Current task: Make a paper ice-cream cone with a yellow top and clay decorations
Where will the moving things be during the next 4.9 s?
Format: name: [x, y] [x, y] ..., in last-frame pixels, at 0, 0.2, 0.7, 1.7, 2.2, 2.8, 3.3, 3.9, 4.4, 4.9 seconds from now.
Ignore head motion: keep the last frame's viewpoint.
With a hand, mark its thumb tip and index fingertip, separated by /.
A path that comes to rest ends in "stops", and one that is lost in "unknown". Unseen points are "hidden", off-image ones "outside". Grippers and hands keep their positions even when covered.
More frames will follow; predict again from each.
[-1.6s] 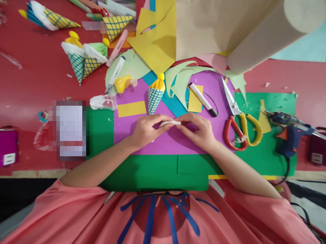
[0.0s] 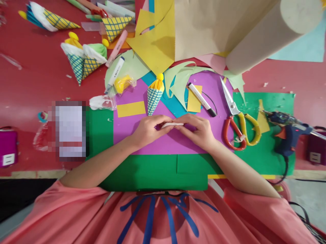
right hand: [176, 127]/[172, 122] [178, 124]/[173, 124] [177, 125]/[173, 123] [176, 126]/[173, 121] [174, 132]/[173, 116] [175, 131]/[175, 115] [175, 128]/[174, 116] [176, 125]/[173, 124] [173, 131]/[173, 117] [176, 124]/[173, 123]

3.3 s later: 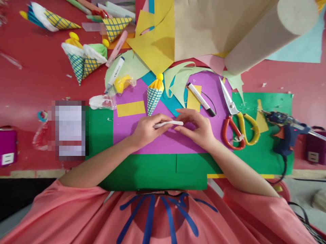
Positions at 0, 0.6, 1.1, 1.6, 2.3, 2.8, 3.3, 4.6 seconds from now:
right hand: [174, 128]/[173, 116] [176, 124]/[173, 124] [173, 130]/[172, 116] [176, 123]/[173, 123] [176, 126]/[176, 118] [175, 127]/[176, 117] [175, 125]/[175, 120] [176, 126]/[175, 124]

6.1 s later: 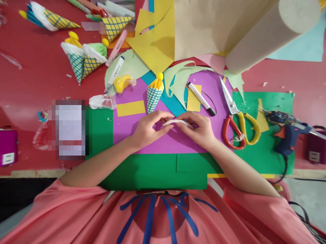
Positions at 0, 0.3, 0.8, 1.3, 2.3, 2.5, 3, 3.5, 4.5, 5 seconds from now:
white clay strip: [177, 121] [176, 123] [178, 122] [178, 120] [173, 120] [173, 123] [171, 122] [173, 123] [171, 123] [170, 124]

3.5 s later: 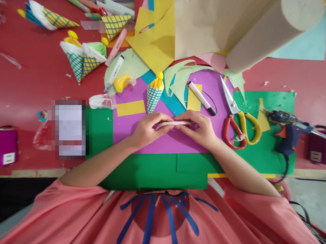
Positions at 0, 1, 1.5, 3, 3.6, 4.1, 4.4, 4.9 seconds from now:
white clay strip: [173, 123] [171, 122] [170, 124] [172, 119] [171, 122] [171, 122] [174, 121] [179, 116]
left hand: [174, 126]/[171, 122] [172, 126]/[172, 122] [174, 126]/[173, 123] [172, 122]/[169, 118] [173, 125]/[173, 117] [171, 124]/[169, 121] [168, 122]/[168, 120] [155, 103]/[148, 84]
right hand: [175, 127]/[174, 119] [177, 124]/[176, 122] [175, 127]/[174, 122] [177, 123]/[177, 118] [177, 123]/[175, 121] [177, 125]/[172, 119] [180, 120]/[174, 121] [183, 120]/[180, 120]

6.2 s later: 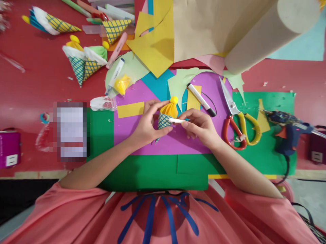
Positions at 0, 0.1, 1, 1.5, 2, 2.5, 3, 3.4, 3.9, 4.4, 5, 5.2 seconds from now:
white clay strip: [177, 121] [177, 121] [178, 125] [173, 126] [171, 125] [172, 127] [177, 128] [178, 126] [171, 127] stops
blue-checked paper cone with yellow top: [166, 117] [167, 118] [165, 119] [164, 120] [166, 122] [166, 123] [166, 121] [166, 122] [164, 122] [167, 125] [168, 127] [169, 127]
left hand: [173, 129]/[168, 102] [173, 129]/[169, 103] [168, 122]/[170, 105] [159, 113]/[168, 104] [159, 111]/[170, 106] [159, 112]/[169, 108] [163, 113]/[169, 107] [161, 118]/[169, 108] [159, 117]/[168, 107] [160, 116]/[173, 110] [162, 112]/[178, 113] [163, 114]/[178, 113]
right hand: [180, 122]/[180, 121] [180, 122]/[180, 121] [173, 129]/[175, 125] [173, 132]/[176, 125] [176, 128]/[177, 125] [176, 129]/[178, 125] [173, 134]/[177, 126] [173, 130]/[177, 127] [173, 130]/[176, 129] [175, 129]/[177, 126] [173, 132]/[183, 124] [177, 130]/[182, 118]

